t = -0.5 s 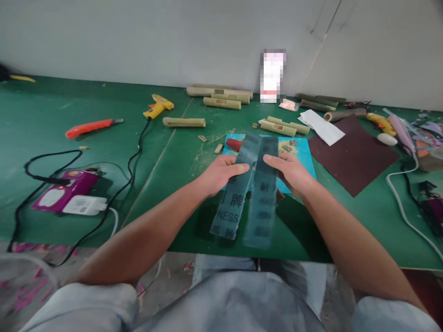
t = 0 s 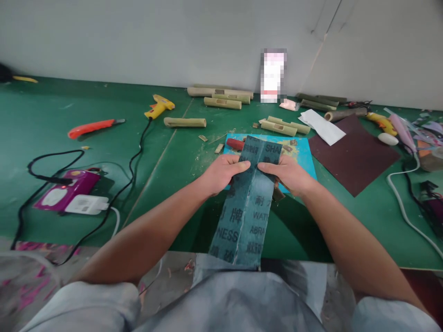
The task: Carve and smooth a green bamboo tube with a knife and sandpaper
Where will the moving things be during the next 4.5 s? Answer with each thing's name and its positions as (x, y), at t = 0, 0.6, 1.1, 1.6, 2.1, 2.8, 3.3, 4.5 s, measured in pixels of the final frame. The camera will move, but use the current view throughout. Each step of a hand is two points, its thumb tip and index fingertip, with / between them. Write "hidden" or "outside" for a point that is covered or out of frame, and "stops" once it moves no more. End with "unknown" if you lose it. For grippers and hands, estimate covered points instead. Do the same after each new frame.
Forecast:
sandpaper strip: (235, 198) (217, 185) (222, 163) (229, 159) (193, 136) (242, 152) (257, 169) (254, 141)
sandpaper strip: (259, 202) (303, 191) (283, 105) (286, 88) (288, 115) stops
right hand: (256, 165)/(265, 173) (278, 157)/(282, 161) (298, 92)/(300, 98) (289, 94)/(295, 91) (274, 141)/(272, 139) (246, 185)/(245, 160) (303, 131)/(294, 144) (255, 173)/(256, 170)

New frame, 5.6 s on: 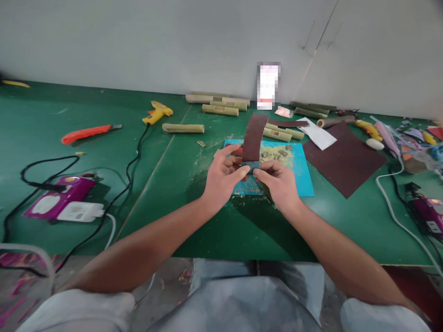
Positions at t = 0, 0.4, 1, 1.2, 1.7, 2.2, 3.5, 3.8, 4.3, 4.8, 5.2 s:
sandpaper strip: (254, 138) (253, 143) (251, 153) (254, 148) (251, 148) (253, 146) (250, 155) (248, 154) (250, 153) (248, 153) (247, 152)
left hand: (250, 168)/(243, 153) (252, 169)/(248, 181) (252, 173)/(244, 181) (251, 171)/(245, 180) (250, 170)/(243, 180) (254, 170)/(249, 174) (253, 173)/(247, 181) (250, 173)/(246, 183) stops
right hand: (255, 170)/(258, 170) (254, 170)/(259, 173) (255, 167)/(256, 173) (254, 168)/(257, 174) (254, 170)/(254, 170) (255, 170)/(255, 168) (253, 169)/(261, 179) (252, 172)/(259, 178) (253, 172)/(265, 178) (251, 174)/(261, 181) (253, 172)/(260, 179)

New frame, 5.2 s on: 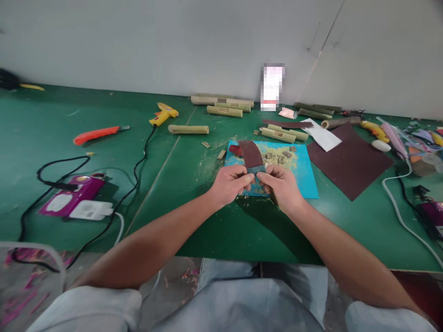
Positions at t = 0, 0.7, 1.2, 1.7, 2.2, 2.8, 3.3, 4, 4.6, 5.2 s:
sandpaper strip: (251, 153) (251, 152) (256, 154) (257, 153) (256, 153) (241, 160) (232, 156) (206, 151) (215, 133) (222, 122)
small sandpaper piece: hidden hidden hidden hidden hidden hidden (259, 180) (261, 174) (272, 164) (267, 166)
left hand: (254, 176)/(250, 183) (254, 179)/(244, 186) (254, 168)/(250, 170) (254, 174)/(254, 158) (253, 172)/(255, 170) (250, 161)/(252, 164) (243, 161)/(244, 167) (232, 154)/(235, 170) (237, 103)/(237, 114) (265, 173)/(262, 167)
right hand: (257, 173)/(265, 180) (261, 166)/(266, 178) (261, 174)/(264, 155) (262, 172)/(257, 164) (262, 166)/(262, 161) (260, 176)/(255, 168) (251, 179)/(258, 185) (257, 171)/(262, 179) (269, 164)/(268, 168) (265, 166)/(270, 173)

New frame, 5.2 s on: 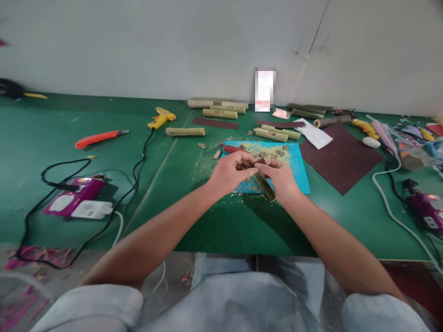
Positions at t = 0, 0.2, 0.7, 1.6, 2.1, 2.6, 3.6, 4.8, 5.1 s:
small sandpaper piece: (258, 163) (243, 155) (237, 164) hidden hidden hidden hidden hidden hidden
green bamboo tube: (264, 184) (264, 184) (257, 176) stops
left hand: (256, 170)/(254, 164) (243, 161)/(239, 160) (244, 167)/(242, 163) (251, 172)/(256, 169) stops
right hand: (255, 163)/(261, 169) (262, 153)/(263, 161) (260, 187)/(269, 183) (260, 188)/(266, 190) (260, 188)/(266, 191) (260, 190)/(266, 190) (264, 186)/(270, 190) stops

